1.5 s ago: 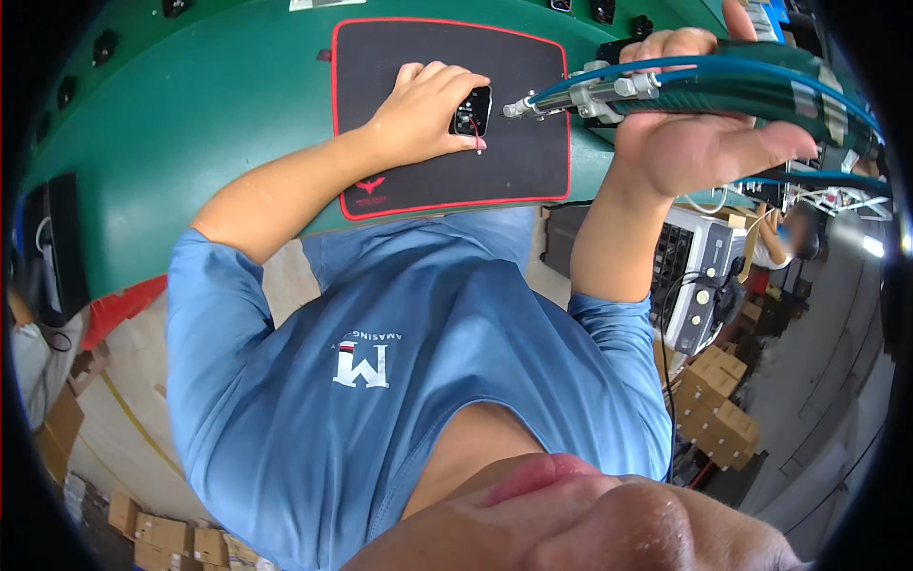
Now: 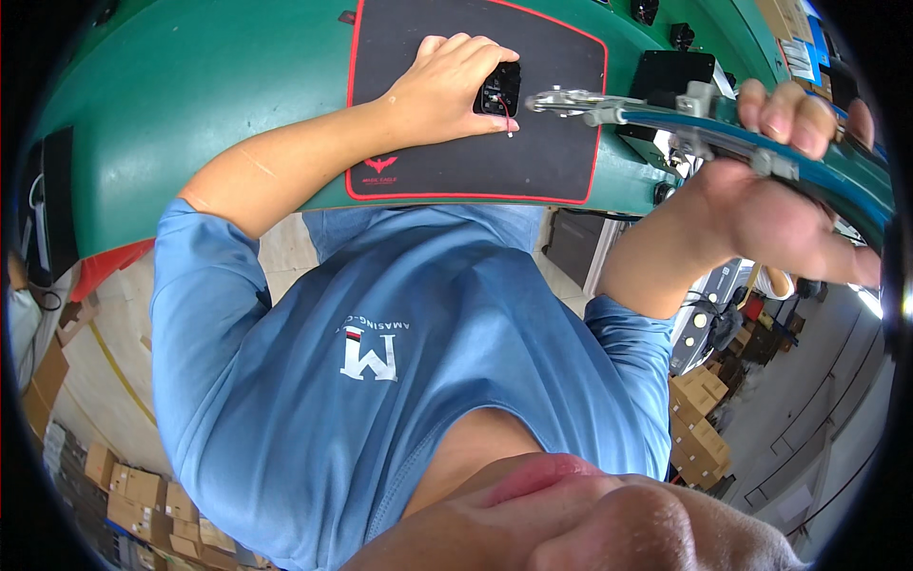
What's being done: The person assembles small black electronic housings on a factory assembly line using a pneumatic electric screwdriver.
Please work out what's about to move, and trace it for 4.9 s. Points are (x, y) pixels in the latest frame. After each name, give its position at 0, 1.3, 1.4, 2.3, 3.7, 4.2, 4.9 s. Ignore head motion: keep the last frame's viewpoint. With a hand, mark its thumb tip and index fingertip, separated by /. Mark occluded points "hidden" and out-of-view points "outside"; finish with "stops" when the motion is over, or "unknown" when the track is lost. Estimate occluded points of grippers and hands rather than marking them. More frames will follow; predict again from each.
green pneumatic screwdriver: (770, 150) (758, 130) (779, 154) (717, 98) (752, 171) (736, 171) (744, 117)
small black electronic housing: (498, 89) (499, 93) (496, 92) (498, 92) outside outside hidden
small black electronic housing: hidden hidden hidden hidden outside outside (494, 88)
left hand: (507, 127)/(514, 61) (505, 127)/(515, 62) (505, 130)/(516, 65) (503, 133)/(511, 68) outside outside (497, 125)/(506, 57)

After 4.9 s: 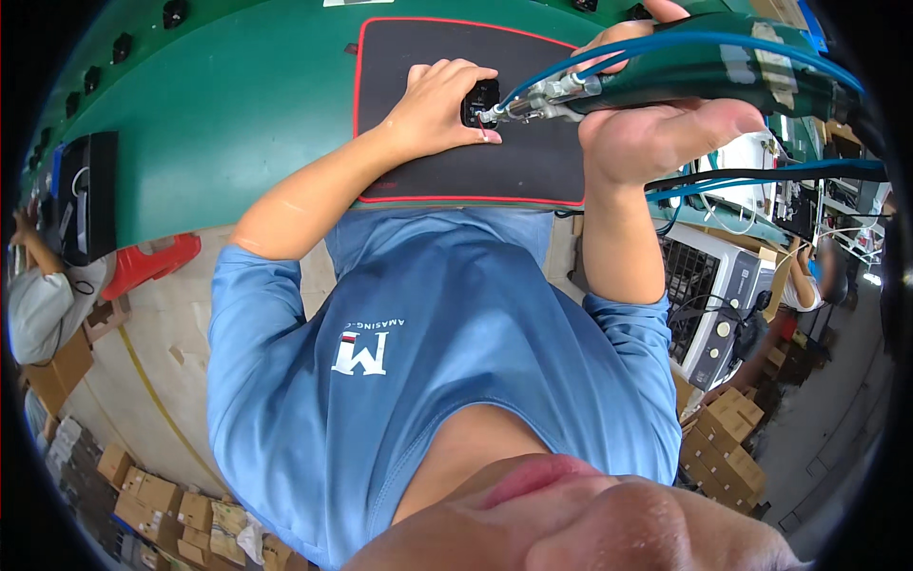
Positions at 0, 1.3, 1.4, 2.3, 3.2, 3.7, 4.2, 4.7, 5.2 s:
green pneumatic screwdriver: (685, 69) (634, 51) (634, 50) (708, 98) (712, 101) (659, 77) (666, 78) (659, 78) (687, 47)
small black electronic housing: (481, 104) (482, 117) (482, 117) outside outside stops
small black electronic housing: outside outside outside outside (511, 61) (490, 120) stops
left hand: (492, 140)/(493, 77) (499, 150)/(497, 86) (499, 150)/(497, 86) outside (491, 95)/(511, 56) (498, 149)/(506, 85) (500, 147)/(502, 85) (499, 143)/(502, 85) (497, 147)/(497, 77)
right hand: (769, 143)/(708, 11) (722, 110)/outside (717, 98)/outside (761, 142)/(678, 41) (756, 147)/(703, 38) (736, 143)/(689, 23) (736, 142)/(696, 27) (713, 141)/(612, 33) (761, 112)/outside

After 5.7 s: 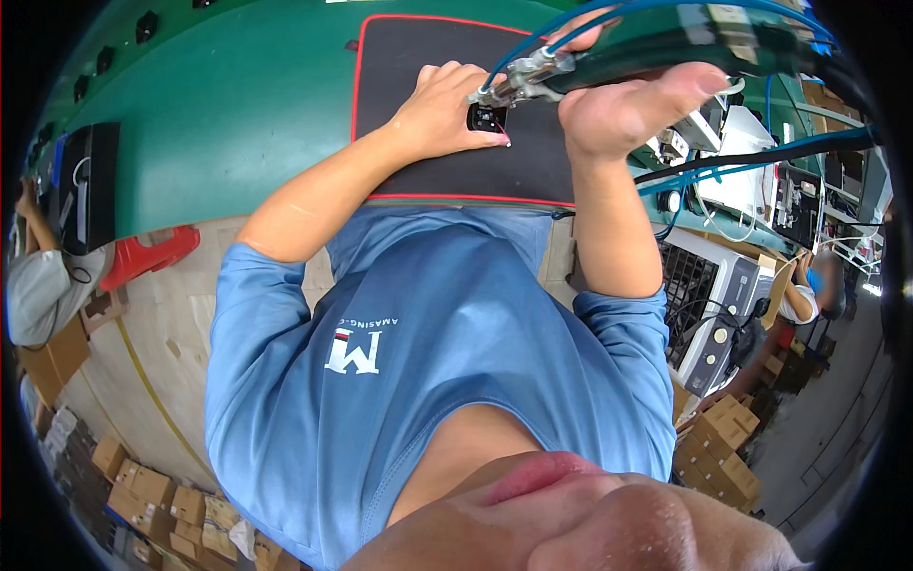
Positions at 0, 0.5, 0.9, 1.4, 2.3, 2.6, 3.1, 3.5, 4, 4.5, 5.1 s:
green pneumatic screwdriver: (659, 43) (660, 38) (642, 50) (634, 56) (701, 123) (699, 124) (700, 65) (662, 76) (662, 70) (678, 79) (668, 73)
small black electronic housing: (486, 113) (486, 113) (488, 115) (487, 113) outside outside stops
small black electronic housing: outside outside outside outside outside outside (501, 106) (489, 112) stops
left hand: (501, 144)/(502, 78) (501, 142)/(500, 82) (503, 144)/(500, 83) (502, 143)/(504, 81) outside outside (493, 134)/(504, 77) (500, 146)/(508, 82) (501, 144)/(504, 79) unknown
right hand: (730, 83)/outside (761, 121)/outside (713, 94)/(681, 1) (685, 104)/outside (716, 160)/(678, 81) (719, 165)/(665, 80) (757, 112)/(702, 6) (719, 129)/(694, 31) (719, 134)/(696, 35) (751, 143)/(679, 20) (736, 135)/(700, 23)

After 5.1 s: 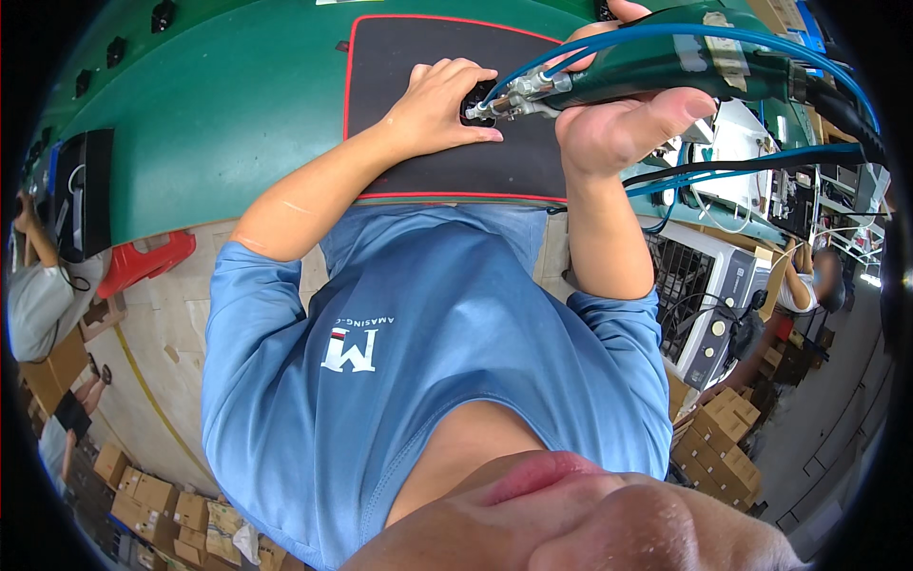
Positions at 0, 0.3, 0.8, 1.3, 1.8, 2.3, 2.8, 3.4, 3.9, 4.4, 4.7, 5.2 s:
green pneumatic screwdriver: (656, 64) (653, 68) (715, 57) (628, 47) (728, 49) (702, 123) (698, 133) (658, 60) (659, 70) (676, 58) (659, 47) (626, 50)
small black electronic housing: (478, 104) (479, 104) (488, 110) (479, 110) (483, 98) outside outside stops
small black electronic housing: outside outside outside outside outside outside outside (480, 115) stops
left hand: (494, 139)/(491, 80) (495, 140)/(493, 82) (495, 148)/(498, 78) (492, 146)/(491, 81) (482, 135)/(481, 71) outside (510, 23)/outside (492, 148)/(498, 84) (493, 143)/(497, 80) (492, 142)/(491, 77) (489, 144)/(492, 78) (493, 148)/(489, 86)
right hand: (726, 123)/(688, 13) (709, 123)/(651, 13) (830, 155)/(775, 0) (689, 100)/outside (818, 144)/(765, 1) (724, 166)/(664, 79) (727, 178)/(663, 86) (712, 108)/(664, 7) (729, 142)/(694, 21) (736, 143)/(633, 31) (739, 155)/outside (699, 88)/outside

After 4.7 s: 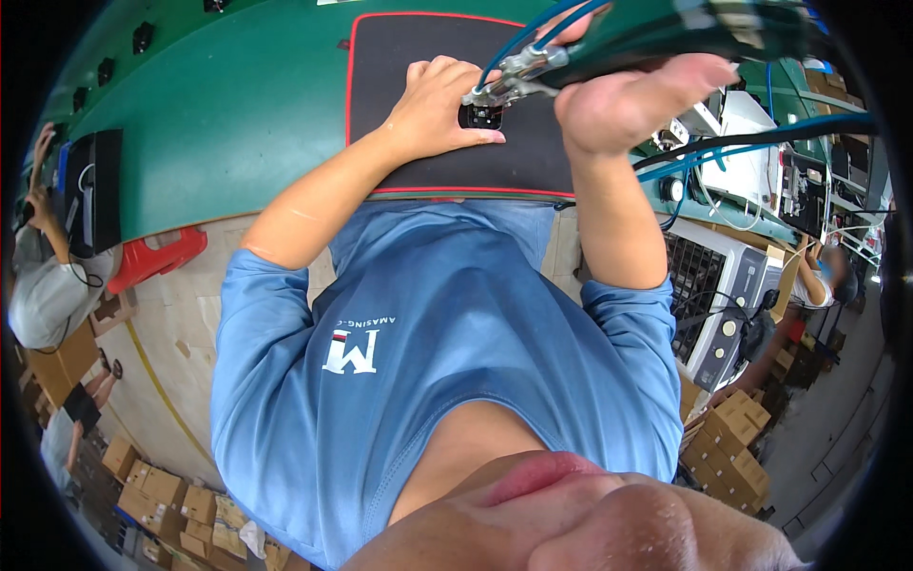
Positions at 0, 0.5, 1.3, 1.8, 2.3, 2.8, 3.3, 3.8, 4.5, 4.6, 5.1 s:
green pneumatic screwdriver: (656, 36) (626, 41) (721, 107) (695, 134) (704, 109) (679, 71) (674, 76) (702, 66) (644, 54) (649, 65) (761, 103)
small black electronic housing: (481, 110) (481, 111) outside outside stops
small black electronic housing: outside outside outside outside (519, 62) (476, 102) (474, 100) (477, 98) (471, 102) (473, 101) (495, 86)
left hand: (496, 141)/(497, 74) (500, 144)/(495, 82) (502, 20)/outside outside (506, 107)/(525, 74) (502, 148)/(517, 89) (504, 147)/(517, 87) (506, 149)/(521, 90) (501, 156)/(514, 92) (501, 152)/(514, 95) (499, 135)/(514, 71)
right hand: (743, 146)/outside (701, 78)/outside (767, 166)/(684, 40) (713, 180)/(665, 85) (743, 163)/(670, 50) (745, 135)/(663, 6) (762, 131)/(659, 6) (796, 137)/outside (752, 124)/outside (720, 116)/(608, 4) (826, 227)/(750, 39)

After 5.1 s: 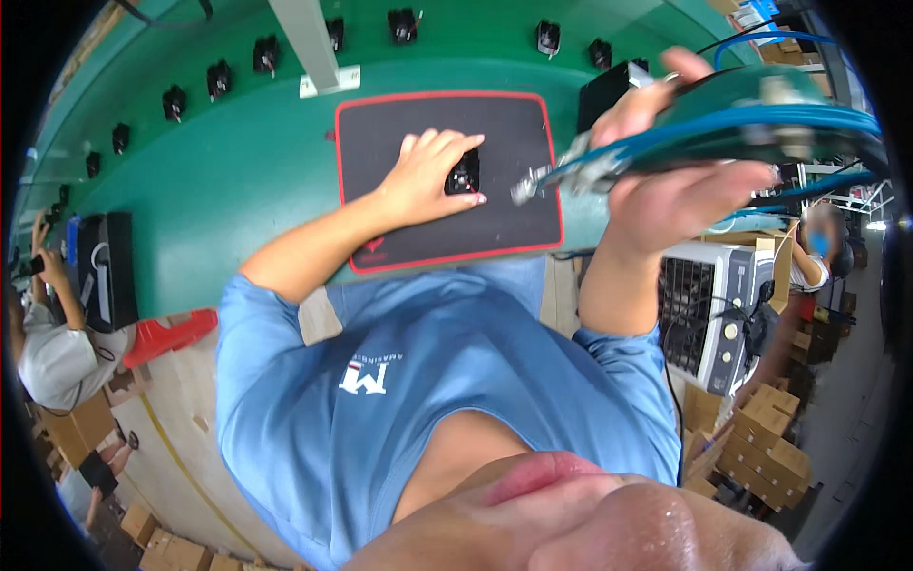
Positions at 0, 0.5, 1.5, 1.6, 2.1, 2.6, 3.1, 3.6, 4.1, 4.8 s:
green pneumatic screwdriver: (699, 126) (653, 182) (657, 104) (652, 100) (630, 126) (620, 122) (611, 127) (616, 105) (594, 115) (690, 142)
small black electronic housing: (462, 171) (470, 26) hidden hidden hidden hidden hidden hidden hidden (434, 22)
small black electronic housing: (548, 39) (548, 39) (466, 179) (465, 176) (466, 183) (466, 180) (468, 180) (467, 184) (467, 188) (463, 157)
left hand: (480, 201)/(485, 138) (474, 49)/(474, 2) (476, 200)/(480, 147) (478, 201)/(478, 145) (478, 210)/(482, 152) (481, 208)/(483, 151) (483, 212)/(486, 150) (481, 214)/(484, 153) (481, 216)/(484, 155) (475, 182)/(487, 122)
right hand: (781, 222)/(682, 63) (670, 223)/(605, 139) (706, 154)/(616, 45) (718, 156)/(600, 39) (710, 204)/(591, 68) (694, 196)/(579, 66) (687, 192)/(572, 89) (689, 153)/(573, 45) (677, 180)/(555, 63) (746, 198)/(641, 87)

